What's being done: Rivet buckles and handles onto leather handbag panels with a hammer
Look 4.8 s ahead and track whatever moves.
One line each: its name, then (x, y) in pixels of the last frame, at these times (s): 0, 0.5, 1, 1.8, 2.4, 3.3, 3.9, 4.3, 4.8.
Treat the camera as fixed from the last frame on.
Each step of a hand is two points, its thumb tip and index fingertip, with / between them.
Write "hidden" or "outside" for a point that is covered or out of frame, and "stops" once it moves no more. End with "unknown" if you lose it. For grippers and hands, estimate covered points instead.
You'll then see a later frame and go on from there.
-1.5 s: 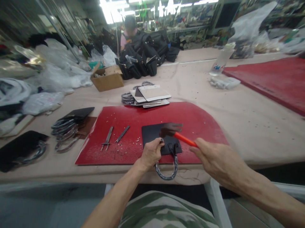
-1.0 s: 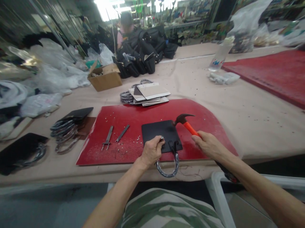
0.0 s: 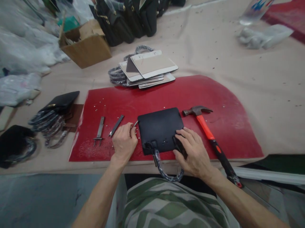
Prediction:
flat dark metal chisel punch: (117, 125) (117, 125) (120, 123) (125, 132) (151, 131) (153, 131) (153, 132) (155, 130) (156, 130)
left hand: (133, 128)/(133, 126) (111, 121)/(111, 120) (113, 124)/(111, 125) (122, 136)/(125, 130) (160, 137)/(153, 133) (161, 135)/(153, 128) (160, 135)/(151, 128) (164, 134)/(156, 128) (164, 135)/(159, 131)

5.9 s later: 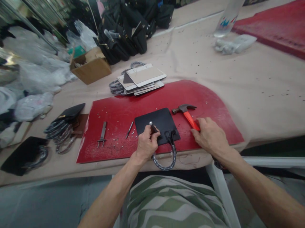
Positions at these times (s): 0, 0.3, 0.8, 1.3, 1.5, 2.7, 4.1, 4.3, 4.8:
claw hammer with orange and black handle: (195, 127) (201, 134) (183, 124) (213, 99) (191, 123) (195, 126) stops
flat dark metal chisel punch: (154, 127) (154, 127) (156, 128) (158, 128) (158, 130) (119, 122) (142, 130) (140, 134) (139, 135)
left hand: (158, 133)/(157, 131) (157, 133)/(158, 131) (158, 134)/(159, 132) (158, 134)/(160, 133) (159, 135)/(161, 133) (120, 126)/(118, 124) (148, 130)/(145, 127) (145, 134)/(143, 131) (141, 135)/(140, 133)
right hand: (193, 128)/(195, 123) (189, 129)/(190, 127) (185, 126)/(196, 132) (192, 125)/(200, 133) (189, 130)/(198, 138) (166, 144)/(165, 128) stops

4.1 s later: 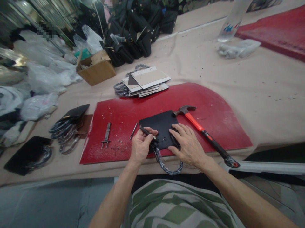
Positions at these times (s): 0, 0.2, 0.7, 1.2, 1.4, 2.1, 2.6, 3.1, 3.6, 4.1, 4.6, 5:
flat dark metal chisel punch: (147, 132) (145, 136) (144, 137) (149, 136) (150, 136) (150, 135) (151, 139) (152, 141) (155, 141) (153, 140) (157, 142) (157, 144)
left hand: (153, 132)/(150, 129) (150, 136)/(148, 133) (146, 137)/(145, 135) (153, 137)/(154, 135) (154, 137)/(155, 135) (156, 135)/(154, 133) (157, 140)/(154, 136) (157, 142)/(155, 138) (159, 141)/(159, 138) (158, 140)/(159, 137) (160, 141)/(161, 138) (161, 142)/(162, 140)

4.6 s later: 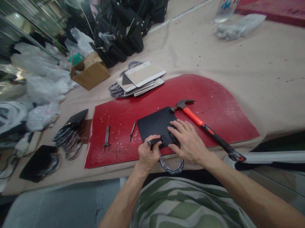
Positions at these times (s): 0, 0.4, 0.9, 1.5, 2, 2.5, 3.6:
claw hammer with orange and black handle: (200, 123) (200, 123) (200, 123) (200, 123) (199, 125) hidden (207, 126)
flat dark metal chisel punch: (154, 141) (155, 143) (154, 141) (156, 139) (158, 136) (159, 133) (118, 127)
left hand: (158, 140)/(159, 137) (159, 142)/(160, 139) (159, 140)/(160, 137) (159, 140)/(161, 137) (159, 139)/(161, 138) (159, 139)/(161, 137) (128, 126)/(126, 125)
right hand: (170, 144)/(168, 128) (170, 144)/(168, 129) (171, 144)/(168, 129) (183, 135)/(182, 125) (193, 122)/(198, 129) unknown

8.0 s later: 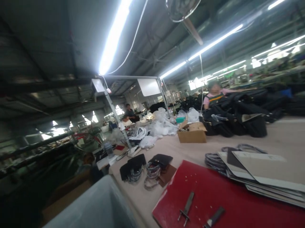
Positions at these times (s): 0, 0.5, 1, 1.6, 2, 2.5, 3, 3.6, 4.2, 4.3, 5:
flat dark metal chisel punch: (215, 217) (215, 217) (216, 220) outside outside outside (204, 211) (216, 222) stops
two-pronged metal punch with crossbar: (187, 207) (187, 207) (187, 207) (187, 207) (187, 207) (187, 207) (187, 207) (189, 203) outside outside outside

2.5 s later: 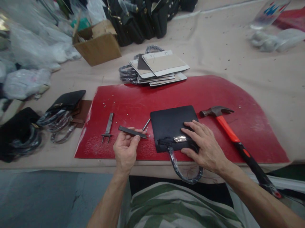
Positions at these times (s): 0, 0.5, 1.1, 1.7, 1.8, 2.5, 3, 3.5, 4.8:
flat dark metal chisel punch: (132, 132) (115, 122) (128, 121) stops
two-pronged metal punch with crossbar: (108, 127) (108, 127) (111, 120) (125, 130) (136, 132) (142, 138) (147, 147) (148, 149) (149, 150)
left hand: (139, 135)/(134, 129) (126, 127)/(122, 122) (114, 126)/(108, 128) (131, 131)/(126, 126) (143, 134)/(137, 130) (150, 139)/(145, 133) (155, 147)/(151, 142) (155, 148)/(152, 143) (156, 148)/(155, 144)

